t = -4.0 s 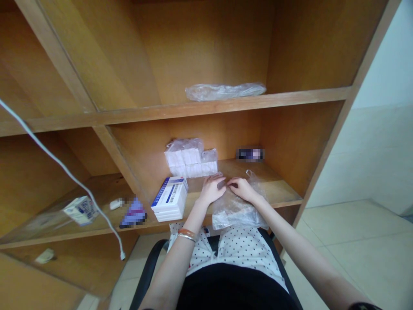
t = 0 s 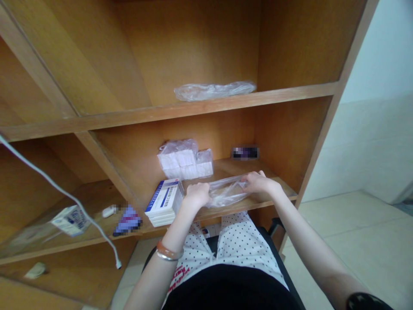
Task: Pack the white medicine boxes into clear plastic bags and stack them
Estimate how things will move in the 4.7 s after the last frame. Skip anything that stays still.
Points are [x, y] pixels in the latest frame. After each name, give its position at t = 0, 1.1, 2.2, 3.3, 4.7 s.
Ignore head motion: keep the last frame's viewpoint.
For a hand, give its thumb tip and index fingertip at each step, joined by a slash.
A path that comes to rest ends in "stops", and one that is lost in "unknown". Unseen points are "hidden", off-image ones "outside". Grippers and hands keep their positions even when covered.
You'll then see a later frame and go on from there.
clear plastic bag: [227, 191] [227, 192] [225, 198] [220, 196] [221, 192]
left hand: [212, 202]/[210, 195] [213, 195]/[213, 198] [210, 207]/[213, 198] [179, 209]/[169, 199] [178, 221]/[162, 222]
right hand: [241, 191]/[242, 187] [248, 191]/[247, 192] [244, 200]/[237, 186] [235, 192]/[234, 186] [180, 205]/[177, 215]

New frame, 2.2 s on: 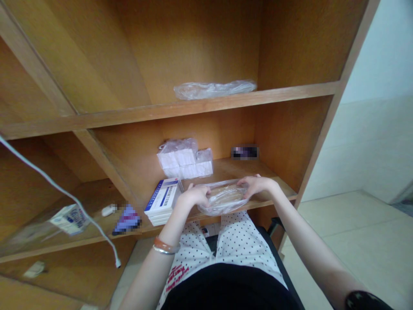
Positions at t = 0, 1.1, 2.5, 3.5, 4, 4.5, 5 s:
stack of white and blue medicine boxes: [163, 201] [165, 199] [163, 208] [219, 166] [218, 182] [218, 189] [219, 188]
left hand: [210, 207]/[212, 198] [178, 209]/[169, 198] [178, 220]/[161, 221] [204, 180]/[198, 176] [201, 192]/[195, 191] [193, 194]/[194, 189] [185, 181]/[185, 180]
right hand: [244, 200]/[237, 186] [235, 191]/[234, 185] [179, 204]/[176, 214] [224, 179]/[227, 153] [230, 192]/[218, 169] [223, 193]/[209, 175] [232, 190]/[224, 171]

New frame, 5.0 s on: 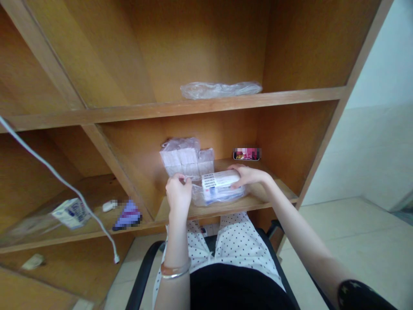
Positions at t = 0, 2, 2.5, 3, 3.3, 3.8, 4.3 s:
clear plastic bag: [218, 196] [229, 197] [230, 196] [227, 195] stops
stack of white and blue medicine boxes: [222, 187] [229, 198] stops
left hand: [187, 179]/[188, 178] [222, 177]/[224, 165] [223, 182]/[224, 167] [217, 179]/[209, 170] [212, 179]/[209, 172] [215, 179]/[214, 174] [207, 176]/[209, 176]
right hand: [233, 190]/[226, 171] [220, 170]/[223, 178] [220, 174]/[218, 178] [220, 176]/[217, 181] [217, 181]/[212, 181] [219, 178]/[212, 177] [222, 181]/[215, 181]

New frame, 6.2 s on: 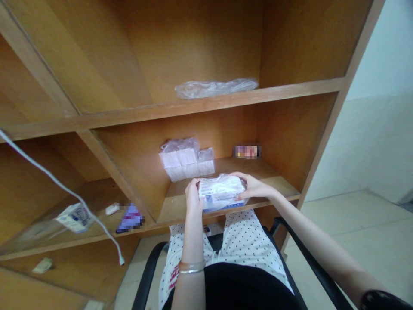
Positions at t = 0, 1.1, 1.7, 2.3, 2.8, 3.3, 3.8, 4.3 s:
clear plastic bag: [222, 190] [201, 150] stops
stack of white and blue medicine boxes: [222, 192] [201, 152] stops
left hand: [200, 179]/[201, 180] [202, 165]/[202, 157] [207, 175]/[205, 161] [208, 176]/[203, 161] [209, 175]/[207, 164] [208, 176]/[210, 169] [209, 176]/[211, 171] [209, 177]/[211, 174]
right hand: [238, 201]/[228, 176] [206, 151]/[207, 146] [212, 163]/[209, 162] [214, 166]/[212, 158] [213, 171]/[215, 162] [210, 174]/[208, 173] [211, 174]/[208, 173] [211, 177]/[209, 176]

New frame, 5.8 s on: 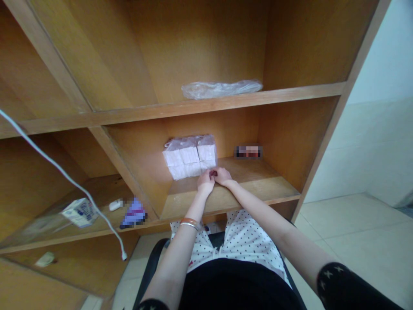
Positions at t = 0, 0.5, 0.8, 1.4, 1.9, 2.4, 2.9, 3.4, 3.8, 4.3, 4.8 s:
left hand: [212, 176]/[213, 173] [212, 176]/[213, 173] [212, 176]/[214, 174] [212, 177]/[214, 173] [212, 176]/[213, 174] [211, 176]/[213, 173] [211, 175]/[212, 170] [182, 153]/[172, 143] [177, 165]/[171, 149] [177, 168]/[172, 150] [179, 165]/[174, 149]

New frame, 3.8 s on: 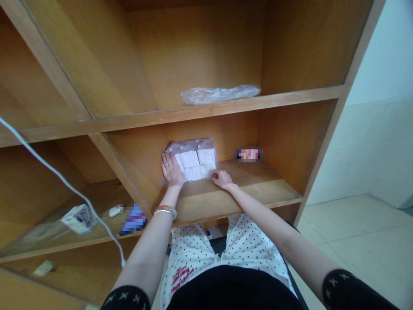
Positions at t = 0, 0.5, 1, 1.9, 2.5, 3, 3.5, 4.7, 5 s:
bagged pack of white medicine boxes: [173, 158] [173, 158] [173, 158] [173, 158] [175, 160] [175, 160] [172, 157] [212, 184] [212, 186]
left hand: [177, 169]/[172, 154] [178, 172]/[173, 155] [180, 170]/[174, 154] [183, 169]/[176, 155] [179, 148]/[177, 144] [174, 142]/[175, 144] [164, 129]/[167, 130] [197, 162]/[202, 158] [198, 165]/[201, 162]
right hand: [215, 178]/[212, 178] [215, 179]/[212, 178] [215, 179]/[212, 178] [215, 179]/[212, 179] [215, 179]/[212, 179] [214, 179]/[212, 179] [215, 179]/[212, 178] [214, 168]/[211, 168] [214, 167]/[211, 169]

